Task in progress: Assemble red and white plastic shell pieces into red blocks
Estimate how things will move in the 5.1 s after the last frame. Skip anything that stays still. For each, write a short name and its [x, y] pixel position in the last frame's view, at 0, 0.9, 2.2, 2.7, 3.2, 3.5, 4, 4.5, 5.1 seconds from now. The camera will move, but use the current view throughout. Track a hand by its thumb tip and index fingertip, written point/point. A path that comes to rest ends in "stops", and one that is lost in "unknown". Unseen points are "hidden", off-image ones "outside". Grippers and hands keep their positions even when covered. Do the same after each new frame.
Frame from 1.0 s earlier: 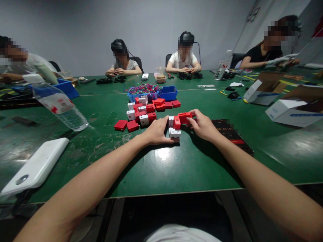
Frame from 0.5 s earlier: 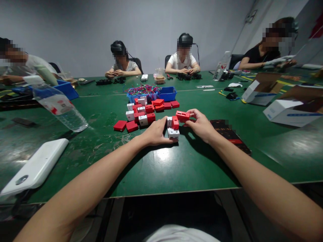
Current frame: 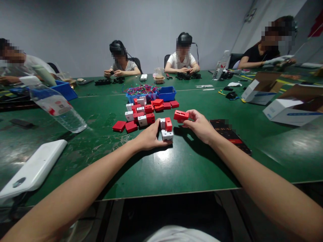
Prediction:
right hand: [181, 122]/[185, 115] [181, 118]/[180, 119] [184, 123]/[183, 117] [179, 125]/[180, 114] [177, 125]/[176, 121] [180, 113]/[179, 117] [188, 106]/[182, 121] [182, 110]/[180, 122] [185, 113]/[182, 117]

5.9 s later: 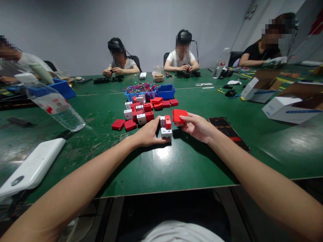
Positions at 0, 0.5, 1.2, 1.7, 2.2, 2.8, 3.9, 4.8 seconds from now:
right hand: [179, 118]/[178, 114] [178, 120]/[178, 112] [179, 112]/[181, 115] [183, 105]/[179, 117] [179, 111]/[181, 118] [177, 124]/[182, 117] [180, 122]/[181, 116] [174, 124]/[176, 115]

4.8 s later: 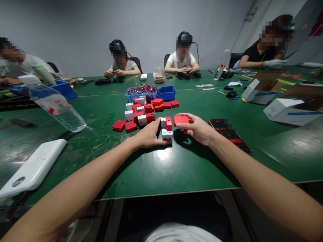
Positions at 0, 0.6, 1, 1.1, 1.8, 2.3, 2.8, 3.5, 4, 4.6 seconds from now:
right hand: [175, 125]/[178, 116] [176, 130]/[175, 118] [175, 127]/[178, 116] [175, 127]/[178, 116] [177, 131]/[182, 129] [182, 126]/[184, 119] [187, 110]/[186, 115] [179, 126]/[181, 118] [178, 128]/[179, 118] [175, 126]/[180, 122]

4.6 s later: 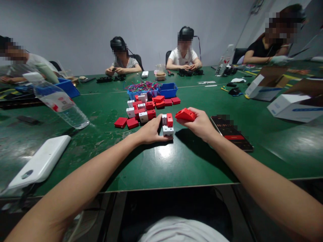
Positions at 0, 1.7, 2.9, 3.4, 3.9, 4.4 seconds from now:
red plastic shell piece: [185, 116] [169, 119] stops
right hand: [176, 122]/[181, 118] [164, 125]/[163, 110] [168, 125]/[163, 111] [168, 126]/[163, 111] [169, 126]/[162, 112] [170, 126]/[164, 114]

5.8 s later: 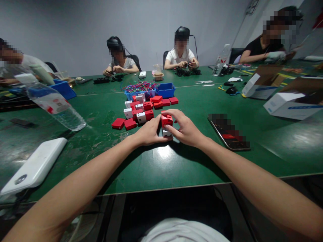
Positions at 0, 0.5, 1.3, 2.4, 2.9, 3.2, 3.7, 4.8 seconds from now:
left hand: [172, 139]/[168, 123] [171, 138]/[168, 116] [170, 137]/[167, 109] [171, 137]/[165, 113] [171, 137]/[166, 112] [170, 135]/[166, 113] [170, 137]/[166, 114] [170, 131]/[169, 115]
right hand: [167, 126]/[161, 115] [169, 127]/[162, 115] [170, 128]/[164, 113] [169, 126]/[165, 115] [167, 127]/[167, 111] [164, 131]/[165, 110] [164, 136]/[165, 110] [175, 120]/[174, 111]

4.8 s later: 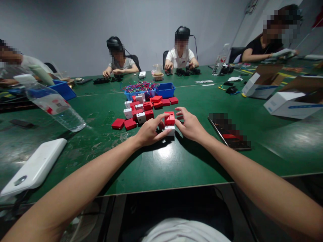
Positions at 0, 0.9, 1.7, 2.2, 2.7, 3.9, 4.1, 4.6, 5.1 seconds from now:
left hand: [169, 131]/[169, 115] [170, 136]/[167, 112] [172, 133]/[169, 114] [172, 133]/[170, 117] [173, 133]/[171, 116] [172, 123]/[165, 117] [172, 123]/[165, 116] [172, 131]/[165, 114] [172, 133]/[166, 114]
right hand: [175, 120]/[173, 111] [170, 115]/[168, 114] [165, 126]/[168, 112] [166, 126]/[167, 113] [166, 124]/[167, 113] [162, 142]/[162, 110] [165, 127]/[161, 109] [158, 108]/[162, 109] [156, 114]/[162, 110]

